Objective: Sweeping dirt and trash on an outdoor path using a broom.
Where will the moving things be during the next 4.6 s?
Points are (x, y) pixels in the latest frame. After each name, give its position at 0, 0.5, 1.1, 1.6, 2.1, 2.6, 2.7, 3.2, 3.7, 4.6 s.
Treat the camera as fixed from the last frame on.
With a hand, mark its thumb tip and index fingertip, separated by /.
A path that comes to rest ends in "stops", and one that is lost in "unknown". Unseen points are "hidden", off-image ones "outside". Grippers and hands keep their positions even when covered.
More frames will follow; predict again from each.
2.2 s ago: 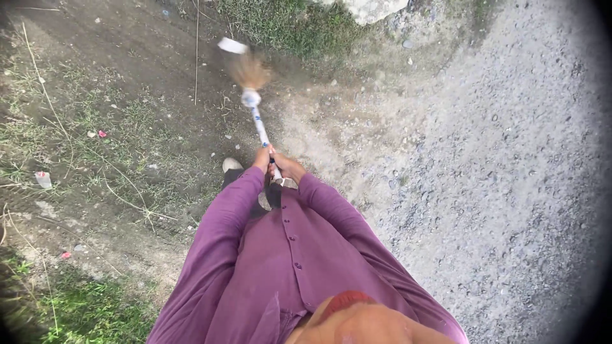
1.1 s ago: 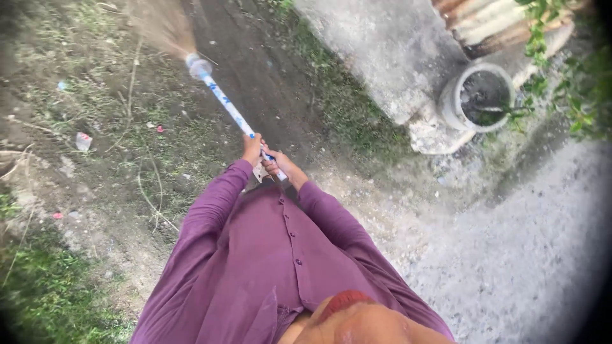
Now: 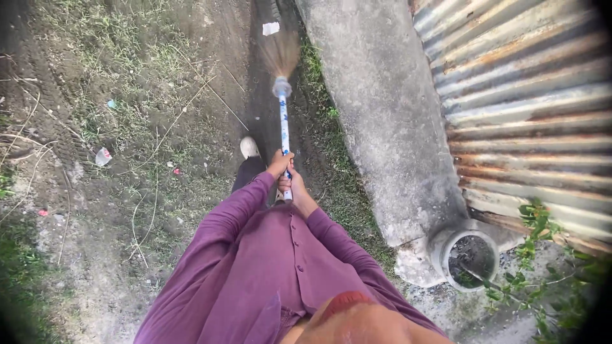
straw broom with blue-white handle: (282, 97) (260, 39) (207, 80) (226, 31) (224, 140) (189, 102) (181, 108) (186, 227) (105, 106) (60, 145)
long thin green stem: (158, 148) (158, 148) (158, 148) (158, 148) (158, 148) (158, 148) (158, 148) (158, 148) (102, 27) (132, 41)
left hand: (293, 148)/(289, 150) (269, 61)/(262, 72) (266, 69)/(269, 75) (269, 22)/(276, 25) (262, 99)/(268, 102) (228, 91)/(234, 91) (229, 102)/(233, 104) (199, 182)/(203, 177) (142, 96)/(149, 98) (105, 141)/(114, 142)
right hand: (288, 161)/(285, 172) (254, 72)/(254, 78) (281, 90)/(290, 93) (289, 51)/(293, 52) (287, 107)/(289, 105) (256, 112)/(258, 109) (260, 129)/(262, 127) (225, 180)/(226, 180) (184, 122)/(184, 119) (134, 165)/(134, 163)

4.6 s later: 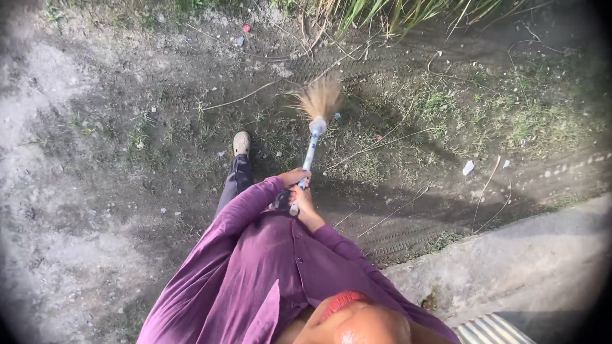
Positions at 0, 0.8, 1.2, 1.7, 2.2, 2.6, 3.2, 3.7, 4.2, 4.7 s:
straw broom with blue-white handle: (317, 132) (261, 67) (337, 96) (255, 136) (331, 103) (225, 130) (361, 82) (265, 20) (351, 61) (356, 62)
left hand: (316, 172)/(313, 179) (277, 120)/(275, 126) (324, 154)/(320, 153) (288, 176)/(288, 182) (321, 174)/(318, 175) (277, 150)/(282, 157) (339, 148)/(335, 148) (286, 83)/(282, 86) (360, 106)/(350, 114) (355, 124)/(351, 129)
right hand: (291, 186)/(293, 187) (244, 124)/(249, 129) (300, 161)/(300, 166) (271, 188)/(270, 188) (296, 192)/(297, 191) (279, 168)/(284, 172) (312, 160)/(317, 167) (271, 105)/(271, 107) (335, 112)/(333, 111) (347, 128)/(345, 127)

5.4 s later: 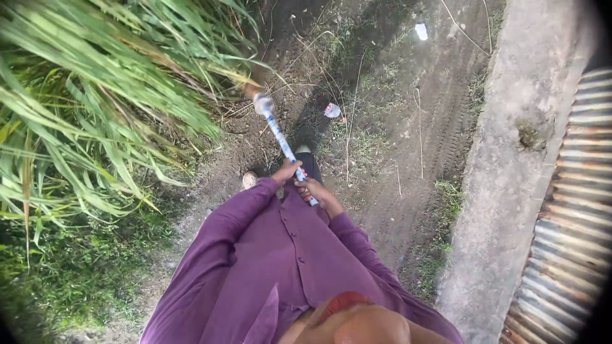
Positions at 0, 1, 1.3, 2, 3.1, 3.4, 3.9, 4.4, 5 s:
straw broom with blue-white handle: (267, 113) (318, 16) (279, 62) (355, 22) (316, 61) (336, 54) (422, 23) (361, 165) (398, 45)
left hand: (304, 159)/(304, 164) (353, 67)/(344, 72) (322, 74)/(323, 86) (385, 75)/(385, 84) (357, 92)/(358, 100) (377, 68)/(380, 76) (394, 84)/(388, 86) (334, 165)/(326, 165) (349, 93)/(348, 91)
right hand: (297, 182)/(298, 179) (356, 87)/(354, 86) (309, 103)/(306, 106) (393, 80)/(387, 81) (359, 110)/(356, 110) (354, 97)/(353, 98) (366, 91)/(364, 86) (317, 154)/(316, 156) (336, 86)/(333, 89)

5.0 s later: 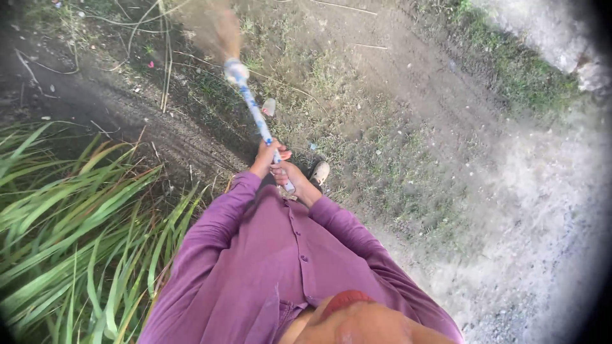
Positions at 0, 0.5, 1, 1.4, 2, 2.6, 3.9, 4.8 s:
straw broom with blue-white handle: (239, 79) (265, 140) (203, 81) (304, 118) (183, 34) (386, 72) (223, 0) outside
crushed clear plastic cup: (269, 107) (269, 107) (70, 58) (79, 51) stops
left hand: (279, 141)/(276, 139) (276, 159)/(273, 167) (250, 121)/(248, 125) (302, 141)/(299, 143) (255, 92)/(252, 94) (382, 104)/(379, 111) (270, 68)/(265, 27) (214, 20)/(211, 1)
right hand: (275, 164)/(278, 168) (257, 177)/(258, 178) (248, 154)/(252, 155) (276, 142)/(275, 145) (262, 122)/(260, 122) (349, 116)/(348, 118) (281, 80)/(284, 78) (218, 42)/(219, 35)

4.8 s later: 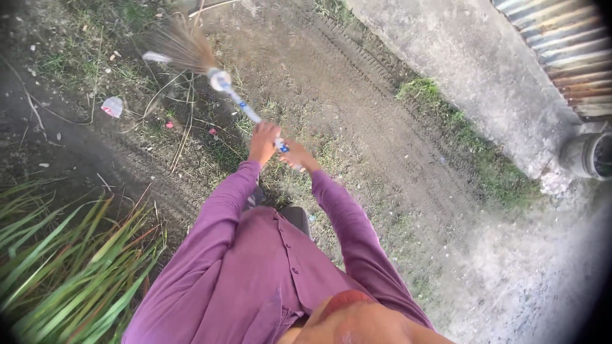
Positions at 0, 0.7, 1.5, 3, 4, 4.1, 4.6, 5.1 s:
straw broom with blue-white handle: (225, 86) (359, 226) (285, 184) (279, 203) (238, 235) (216, 215) (203, 171) (149, 149)
small red wrapper: (212, 132) (212, 132) (212, 132) (212, 132) (212, 132) (212, 132) (152, 109) (137, 94)
left hand: (280, 141)/(282, 128) (354, 267)/(354, 264) (331, 245)/(326, 241) (276, 251)/(277, 251) (252, 278)/(254, 265) (243, 265)/(242, 258) (251, 242)/(249, 235) (197, 205)/(198, 197)
right hand: (278, 155)/(278, 145) (333, 266)/(336, 270) (324, 268)/(331, 255) (265, 265)/(272, 265) (255, 279)/(260, 277) (237, 275)/(243, 266) (244, 271)/(249, 257) (193, 220)/(195, 206)

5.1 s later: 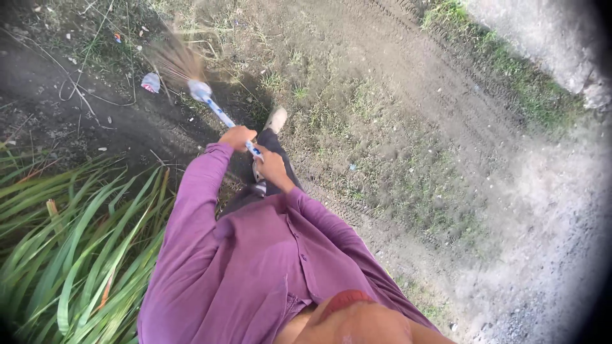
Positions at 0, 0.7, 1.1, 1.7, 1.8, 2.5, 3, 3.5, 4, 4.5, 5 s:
straw broom with blue-white handle: (204, 96) (280, 31) (296, 57) (115, 42) (96, 29) (149, 89) (101, 72) (176, 69) outside (189, 97) (76, 84)
small red wrapper: (166, 62) (141, 46) (141, 46) (141, 46) (141, 46) (141, 46) (141, 46) (141, 46) (141, 46) (141, 46) hidden
left hand: (253, 148)/(252, 141) (318, 93)/(317, 86) (314, 89)/(310, 88) (191, 114)/(193, 110) (189, 115)/(191, 109) (203, 140)/(196, 131) (196, 139)/(190, 131) (220, 96)/(211, 98) (196, 59)/(185, 67) (228, 126)/(224, 119) (189, 151)/(181, 138)
right hand: (255, 156)/(254, 144) (325, 95)/(329, 85) (312, 88)/(311, 91) (195, 123)/(196, 106) (192, 125)/(191, 105) (191, 141)/(192, 128) (187, 149)/(187, 128) (199, 118)/(198, 110) (202, 111)/(196, 90) (223, 130)/(222, 127) (193, 157)/(190, 143)

